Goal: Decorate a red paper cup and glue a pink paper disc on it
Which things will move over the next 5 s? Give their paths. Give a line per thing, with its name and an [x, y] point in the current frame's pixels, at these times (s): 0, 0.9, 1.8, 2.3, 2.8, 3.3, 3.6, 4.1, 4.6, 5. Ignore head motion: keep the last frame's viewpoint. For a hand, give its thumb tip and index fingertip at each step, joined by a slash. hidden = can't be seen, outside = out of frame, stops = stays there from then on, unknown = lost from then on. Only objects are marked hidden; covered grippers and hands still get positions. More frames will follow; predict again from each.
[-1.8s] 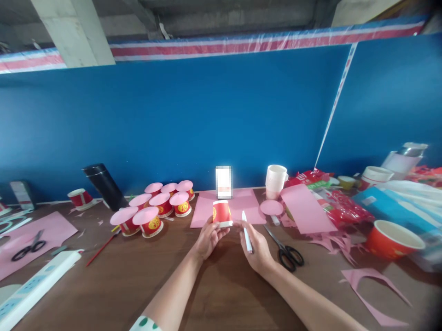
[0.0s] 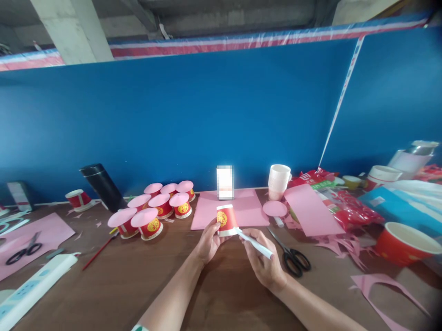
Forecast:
red paper cup with gold emblem: [227, 221] [228, 222] [230, 224] [230, 224] [230, 224] [230, 224] [231, 225] [231, 228] stops
white marker pen: [256, 245] [254, 245] [254, 242] [254, 242] [254, 242] [254, 240] [256, 238] [261, 235] [263, 231] [263, 230]
right hand: [250, 243]/[244, 237] [246, 245]/[241, 241] [248, 241]/[244, 239] [247, 242]/[244, 238] [248, 240]/[244, 238] [249, 239]/[244, 238] [251, 237]/[246, 238] [254, 233]/[250, 234] [258, 229]/[254, 230] [257, 229]/[253, 230]

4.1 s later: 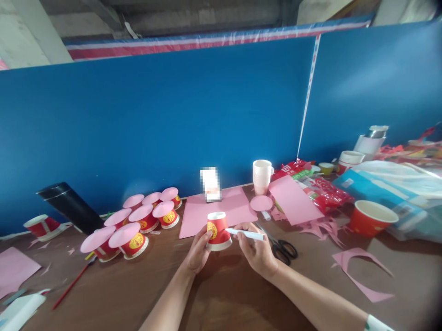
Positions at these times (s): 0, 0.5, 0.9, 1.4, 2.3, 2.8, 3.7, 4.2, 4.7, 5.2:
red paper cup with gold emblem: [218, 231] [218, 233] [219, 233] [218, 233] [215, 229] [211, 226] stops
white marker pen: [247, 234] [249, 228] [249, 228] [248, 230] [248, 229] [240, 233] [238, 238] [238, 241] [234, 244] [234, 241]
left hand: [212, 230]/[218, 222] [212, 232]/[220, 224] [211, 230]/[219, 222] [211, 230]/[219, 222] [206, 226]/[215, 223] [203, 224]/[212, 222] stops
right hand: [240, 233]/[236, 234] [243, 228]/[240, 229] [243, 228]/[240, 229] [242, 230]/[239, 230] [244, 230]/[239, 223] [236, 233]/[232, 225] [235, 238]/[230, 228] [234, 241]/[229, 229] [231, 243]/[227, 232] [231, 243]/[226, 232]

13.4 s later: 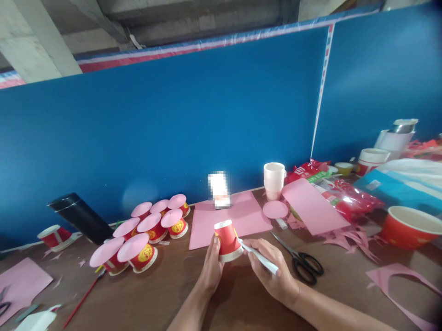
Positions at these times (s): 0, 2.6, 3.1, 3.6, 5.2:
right hand: [252, 254]/[244, 246] [250, 258]/[240, 248] stops

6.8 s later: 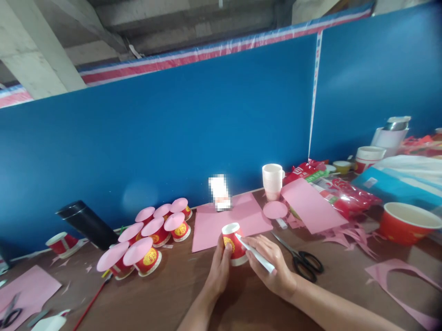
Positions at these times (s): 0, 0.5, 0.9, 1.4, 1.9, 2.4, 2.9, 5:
red paper cup with gold emblem: [234, 244] [234, 242] [234, 243] [234, 243] [234, 242] [235, 243] [234, 243] [222, 234]
white marker pen: [256, 254] [256, 253] [256, 253] [256, 252] [257, 253] [257, 250] [257, 252] [260, 236]
left hand: [230, 243]/[229, 230] [229, 242]/[229, 230] [230, 242]/[232, 229] [230, 243]/[232, 230] [230, 242]/[230, 229] [230, 243]/[229, 228] [229, 242]/[229, 229] [211, 234]/[223, 228]
right hand: [252, 254]/[241, 242] [253, 254]/[242, 242] [252, 253]/[241, 242] [251, 253]/[241, 242] [253, 252]/[242, 242] [253, 251]/[242, 240] [253, 251]/[243, 242] [256, 235]/[253, 226]

